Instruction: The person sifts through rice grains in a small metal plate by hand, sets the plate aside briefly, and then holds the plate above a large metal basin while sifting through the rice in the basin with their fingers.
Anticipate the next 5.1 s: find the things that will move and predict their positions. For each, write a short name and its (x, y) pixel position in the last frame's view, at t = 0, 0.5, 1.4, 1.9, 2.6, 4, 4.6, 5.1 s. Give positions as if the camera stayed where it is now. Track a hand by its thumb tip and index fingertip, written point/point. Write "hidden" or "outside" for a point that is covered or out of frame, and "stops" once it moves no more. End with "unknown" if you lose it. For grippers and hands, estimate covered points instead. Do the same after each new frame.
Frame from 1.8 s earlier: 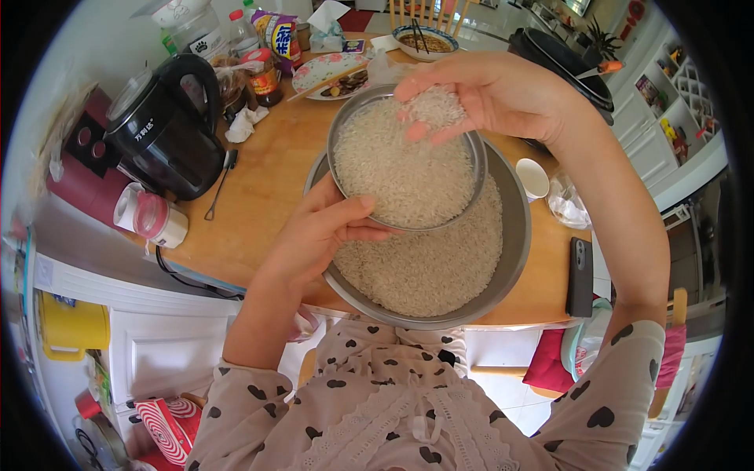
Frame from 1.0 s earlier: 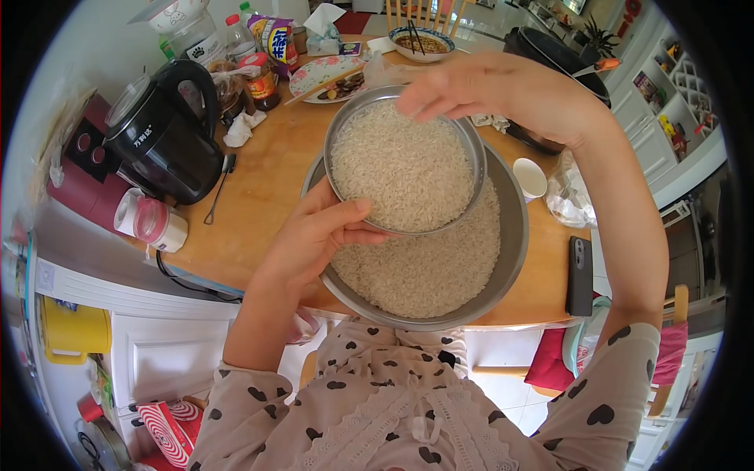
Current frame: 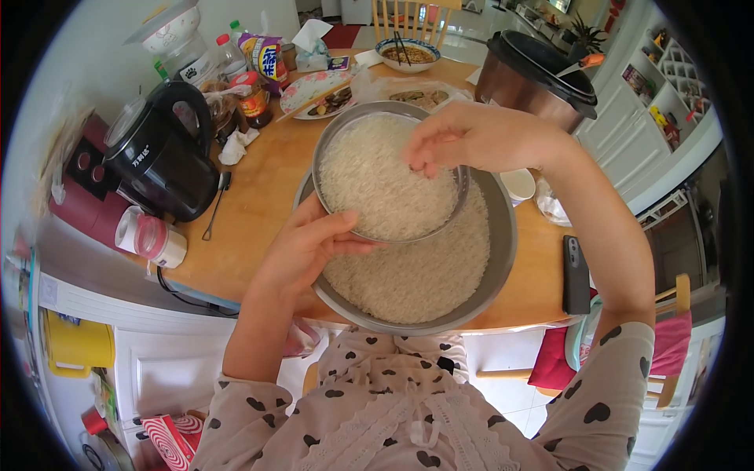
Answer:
small round metal plate: (390, 172) (371, 180) (371, 161) (313, 167) (194, 321) (230, 342) (256, 346) (255, 341)
left hand: (355, 209)/(358, 181) (328, 209)/(338, 191) (324, 211)/(335, 182) (266, 227)/(276, 196) (197, 367)/(192, 342) (239, 376)/(233, 360) (265, 371)/(260, 359) (267, 366)/(262, 355)
right hand: (430, 159)/(417, 164) (420, 140)/(400, 125) (468, 265)/(473, 249) (439, 268)/(439, 243) (447, 262)/(444, 240) (457, 248)/(446, 224) (452, 252)/(444, 226) (457, 250)/(451, 222)

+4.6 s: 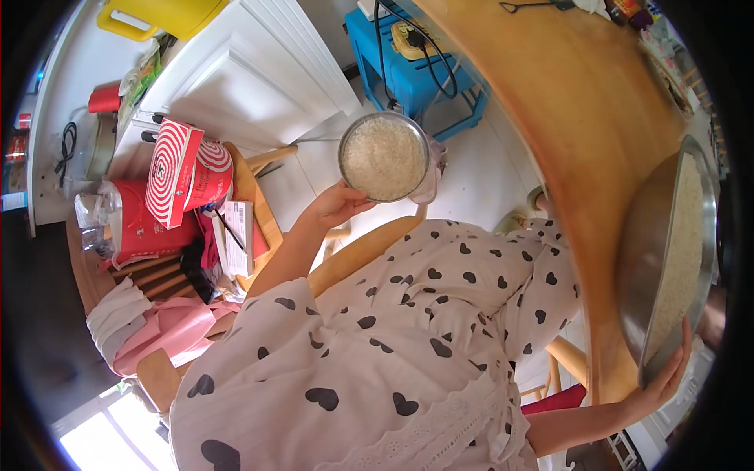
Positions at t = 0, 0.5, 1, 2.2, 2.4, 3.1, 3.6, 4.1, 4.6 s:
small round metal plate: (384, 157) (388, 150) (392, 149) (394, 173) (398, 171) (395, 169) (394, 168) (369, 174) hidden
left hand: (367, 191)/(371, 172) (373, 187)/(376, 169) (375, 187)/(379, 168) (386, 198)/(386, 186) (384, 190)/(387, 184) (410, 145)/(401, 139) (374, 160)/(373, 152) (338, 126)/(374, 108) unknown
right hand: (682, 351)/(689, 321) (683, 354)/(689, 323) (683, 354)/(689, 323) (684, 357)/(687, 325) (682, 358)/(687, 326) (680, 363)/(686, 329) (679, 365)/(685, 328) (674, 355)/(681, 338) (669, 378)/(668, 372)

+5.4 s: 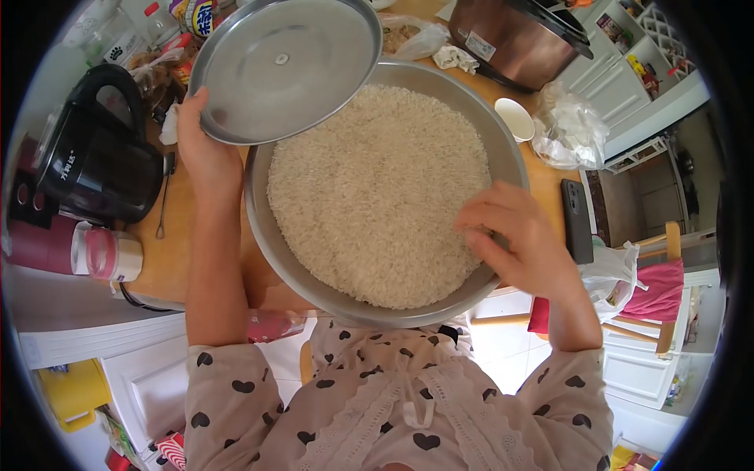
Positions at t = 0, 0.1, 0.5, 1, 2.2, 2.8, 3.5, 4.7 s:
small round metal plate: (284, 65) (283, 64) (278, 64) (272, 63) stops
left hand: (193, 93)/(211, 75) (194, 90)/(211, 74) (193, 93)/(208, 74) (188, 95)/(200, 76) stops
right hand: (480, 236)/(470, 228) (470, 216)/(456, 208) (419, 156)/(396, 151) (433, 130)/(409, 126) (423, 161)/(397, 177) (317, 181)/(298, 192) (425, 107)/(403, 106) (392, 150)/(371, 145)

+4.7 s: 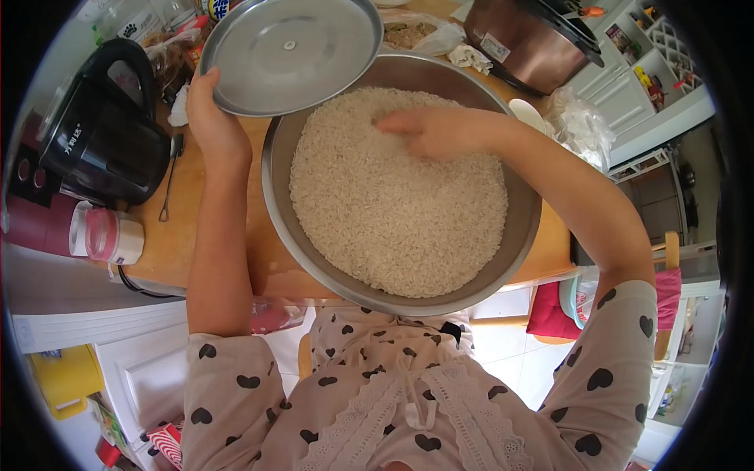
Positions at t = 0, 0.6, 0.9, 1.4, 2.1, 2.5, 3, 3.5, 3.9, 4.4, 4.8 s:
right hand: (411, 141)/(389, 135) (371, 141)/(347, 136) (450, 133)/(422, 147) (469, 107)/(446, 101) (455, 158)/(432, 142) (469, 117)/(445, 103) (443, 123)/(429, 114) (468, 163)/(449, 153) (468, 250)/(452, 251) (423, 253)/(410, 245) (445, 200)/(436, 193)

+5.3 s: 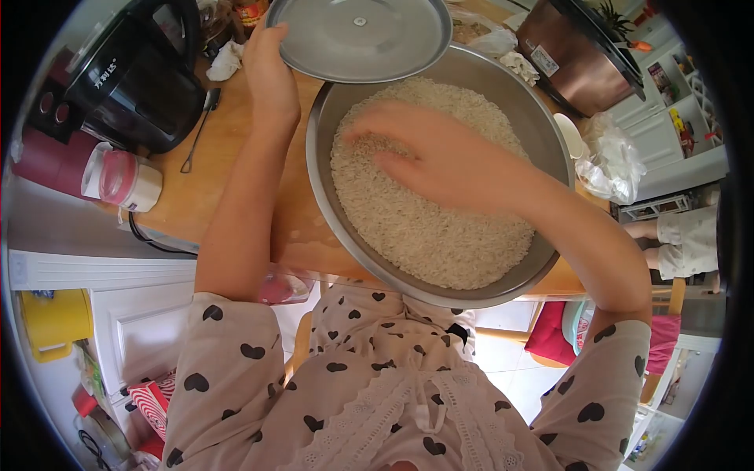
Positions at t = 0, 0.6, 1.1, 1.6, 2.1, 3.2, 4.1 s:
right hand: (384, 153)/(366, 143) (510, 254)/(500, 258) (516, 193)/(503, 191) (512, 245)/(482, 240) (507, 171)/(488, 149) (515, 226)/(513, 217) (514, 221)/(514, 210)

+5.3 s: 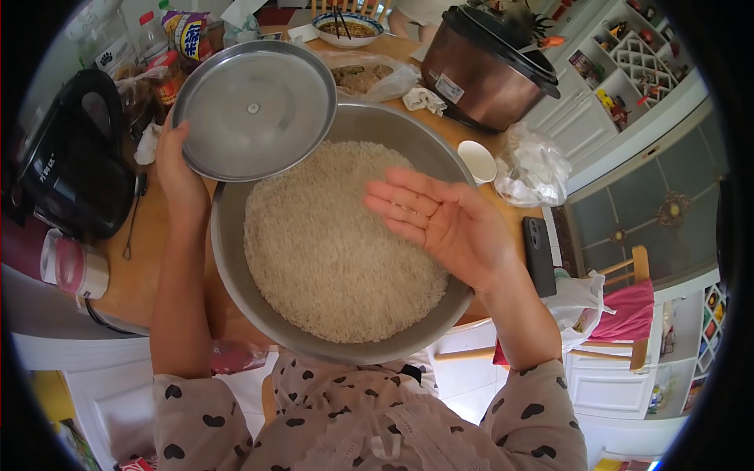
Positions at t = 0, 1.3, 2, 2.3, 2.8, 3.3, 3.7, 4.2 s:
small round metal plate: (253, 111) (246, 109) (231, 114) (222, 118) (208, 126) stops
left hand: (179, 126)/(190, 101) (173, 125)/(186, 104) (167, 131)/(179, 112) (159, 135)/(173, 120) (151, 143)/(158, 133) (149, 148)/(155, 139) (152, 144)/(159, 134) (151, 149)/(151, 135)
right hand: (442, 181)/(388, 177) (385, 267)/(356, 241) (495, 145)/(484, 125) (493, 149)/(499, 120) (472, 183)/(490, 139) (479, 179)/(499, 135) (478, 179)/(499, 135) (487, 186)/(505, 141)

